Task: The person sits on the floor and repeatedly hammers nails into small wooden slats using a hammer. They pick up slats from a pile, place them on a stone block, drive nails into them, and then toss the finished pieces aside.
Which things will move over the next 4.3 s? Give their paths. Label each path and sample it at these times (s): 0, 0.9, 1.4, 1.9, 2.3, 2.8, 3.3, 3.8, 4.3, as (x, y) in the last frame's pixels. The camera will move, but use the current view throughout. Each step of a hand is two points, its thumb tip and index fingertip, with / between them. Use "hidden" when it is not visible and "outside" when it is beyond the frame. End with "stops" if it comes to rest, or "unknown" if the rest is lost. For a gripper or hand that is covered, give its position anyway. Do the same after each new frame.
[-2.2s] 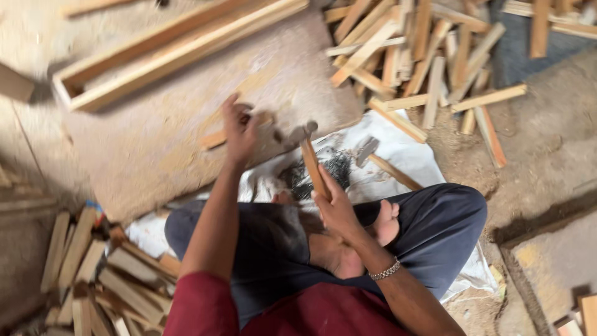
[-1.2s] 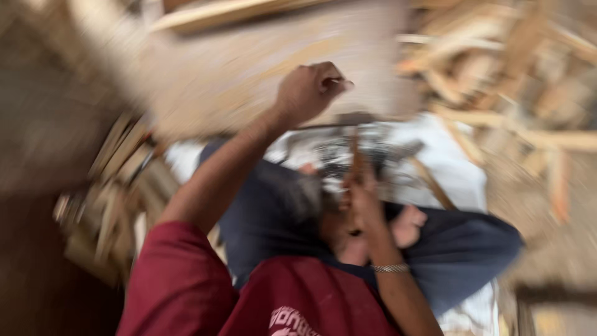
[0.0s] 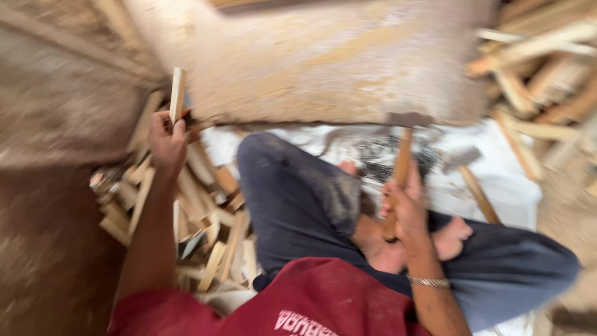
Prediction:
ball-peen hammer with wooden handle: (402, 163) (402, 164) (401, 159) (389, 155) (389, 158) (416, 122) (401, 138) (400, 157) (405, 118)
short pale wooden slat: (177, 99) (345, 79) (345, 79) (345, 79) (345, 79) (345, 79) (345, 79) (322, 86) (325, 86)
left hand: (183, 115)/(176, 110) (364, 142)/(364, 133) (374, 164)/(377, 157) (353, 138)/(355, 133) (354, 143)/(354, 130) (364, 112)/(363, 101) (362, 72)/(365, 70) (358, 72)/(364, 70) (367, 77)/(368, 59)
right hand: (392, 182)/(412, 157) (393, 180)/(411, 158) (390, 178)/(410, 156) (375, 178)/(393, 154) (375, 179)/(392, 156) (395, 153)/(423, 128) (386, 158)/(410, 134) (389, 176)/(409, 156) (395, 156)/(418, 126)

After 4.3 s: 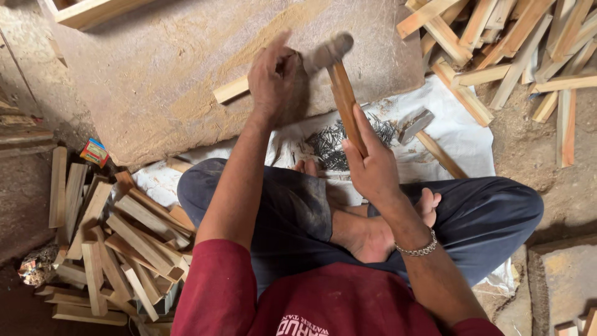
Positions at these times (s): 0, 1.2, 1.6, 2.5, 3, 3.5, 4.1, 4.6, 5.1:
ball-peen hammer with wooden handle: (344, 101) (323, 80) (360, 146) (361, 145) (365, 144) (335, 71) (363, 142) (363, 144) (340, 61)
short pale wooden slat: (248, 83) (250, 81) (248, 77) (268, 56) (268, 56) (268, 56) (247, 68) (245, 72) (251, 70)
left hand: (293, 57)/(287, 37) (284, 57)/(264, 21) (293, 63)/(282, 25) (303, 111)/(304, 109) (341, 150)/(343, 144) (339, 132)/(340, 129) (289, 40)/(292, 32) (292, 44)/(293, 40) (302, 47)/(275, 7)
right hand: (345, 143)/(359, 107) (332, 123)/(338, 85) (351, 170)/(367, 136) (355, 169)/(368, 137) (358, 169)/(374, 136) (334, 107)/(349, 66) (356, 165)/(371, 134) (355, 169)/(371, 138) (340, 111)/(350, 71)

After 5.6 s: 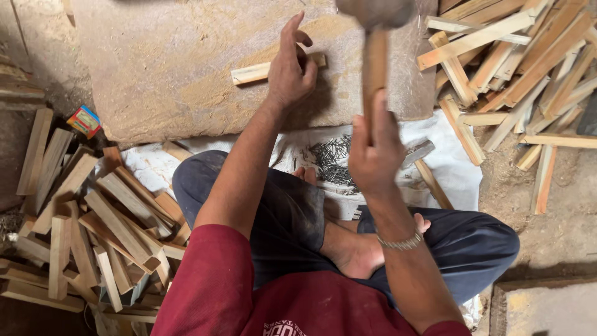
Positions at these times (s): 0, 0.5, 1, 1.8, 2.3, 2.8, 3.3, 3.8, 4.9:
ball-peen hammer with wooden handle: (375, 70) (356, 160) (335, 162) (356, 149) (354, 154) (354, 157) (353, 152) (356, 152) (364, 153)
short pale wooden slat: (271, 70) (267, 68) (307, 40) hidden hidden hidden hidden hidden hidden
left hand: (306, 61)/(295, 13) (304, 54)/(298, 12) (294, 57)/(285, 13) (138, 118)/(136, 103) (93, 136)/(79, 119) (263, 61)/(275, 48) (316, 80)/(318, 76) (327, 158)/(326, 153) (320, 131)/(326, 122)
right hand: (354, 118)/(376, 90) (348, 178)/(368, 147) (330, 184)/(343, 153) (350, 173)/(363, 142) (348, 177)/(362, 145) (346, 176)/(361, 144) (346, 175)/(360, 146) (349, 175)/(366, 146) (356, 176)/(373, 146)

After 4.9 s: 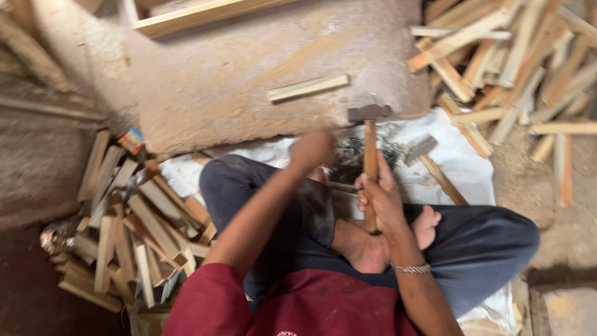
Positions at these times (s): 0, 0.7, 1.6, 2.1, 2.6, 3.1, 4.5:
ball-peen hammer with wooden handle: (370, 157) (378, 153) (377, 152) (376, 149) (376, 150) (379, 147) (371, 144)
left hand: (329, 141)/(335, 132) (298, 105)/(297, 100) (354, 128)/(335, 103) (334, 117)/(311, 93) (320, 110)/(295, 67) (332, 113)/(310, 61) (376, 156)/(374, 153)
right hand: (364, 178)/(380, 151) (367, 170)/(387, 149) (368, 167)/(386, 144) (365, 166)/(383, 142) (367, 165)/(385, 142) (369, 165)/(388, 143) (359, 176)/(369, 159)

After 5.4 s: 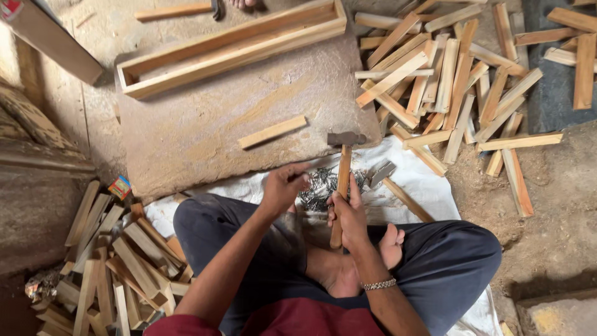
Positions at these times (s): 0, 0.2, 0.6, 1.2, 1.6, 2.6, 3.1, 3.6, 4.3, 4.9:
ball-peen hammer with wooden handle: (343, 179) (345, 181) (345, 183) (345, 185) (344, 173) (331, 130) (335, 161) (337, 194) (337, 191) (341, 189)
short light wooden slat: (272, 132) (272, 132) (266, 137) (266, 140) (267, 139) (268, 139) (268, 138) (258, 135) (268, 138) (273, 128)
left hand: (306, 177)/(308, 166) (300, 156)/(301, 154) (298, 122)/(301, 117) (299, 124)/(302, 121) (307, 126)/(306, 118) (310, 128)/(290, 98) (297, 129)/(288, 105) (285, 122)/(292, 115) (263, 144)/(253, 127) (311, 188)/(308, 181)
right hand: (334, 194)/(351, 173) (336, 196)/(352, 174) (336, 200)/(353, 178) (337, 204)/(353, 184) (337, 196)/(353, 169) (334, 165)/(340, 138) (332, 189)/(342, 161) (328, 209)/(342, 185) (329, 207)/(345, 182) (334, 205)/(349, 182)

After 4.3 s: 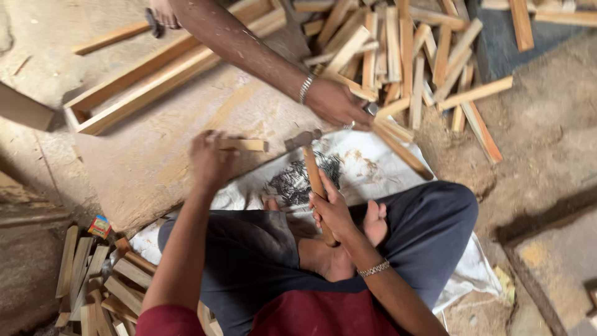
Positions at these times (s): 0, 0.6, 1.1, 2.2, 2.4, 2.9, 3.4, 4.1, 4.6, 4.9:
ball-peen hammer with wooden handle: (314, 179) (318, 177) (321, 176) (317, 176) (318, 174) (318, 178) (319, 181) (316, 169) (292, 128) (310, 127)
left hand: (233, 151)/(220, 136) (291, 182)/(287, 176) (300, 188)/(309, 181) (291, 180)/(294, 171) (291, 178)/(294, 173) (266, 139)/(266, 133) (265, 124)/(267, 121) (274, 124)/(270, 115) (278, 126)/(255, 101) (269, 130)/(248, 104)
right hand: (310, 196)/(321, 169) (315, 194)/(325, 168) (317, 193)/(329, 168) (313, 194)/(323, 168) (314, 193)/(324, 167) (315, 198)/(325, 171) (316, 201)/(327, 175) (315, 193)/(323, 164) (305, 161)/(302, 131) (306, 164)/(315, 138)

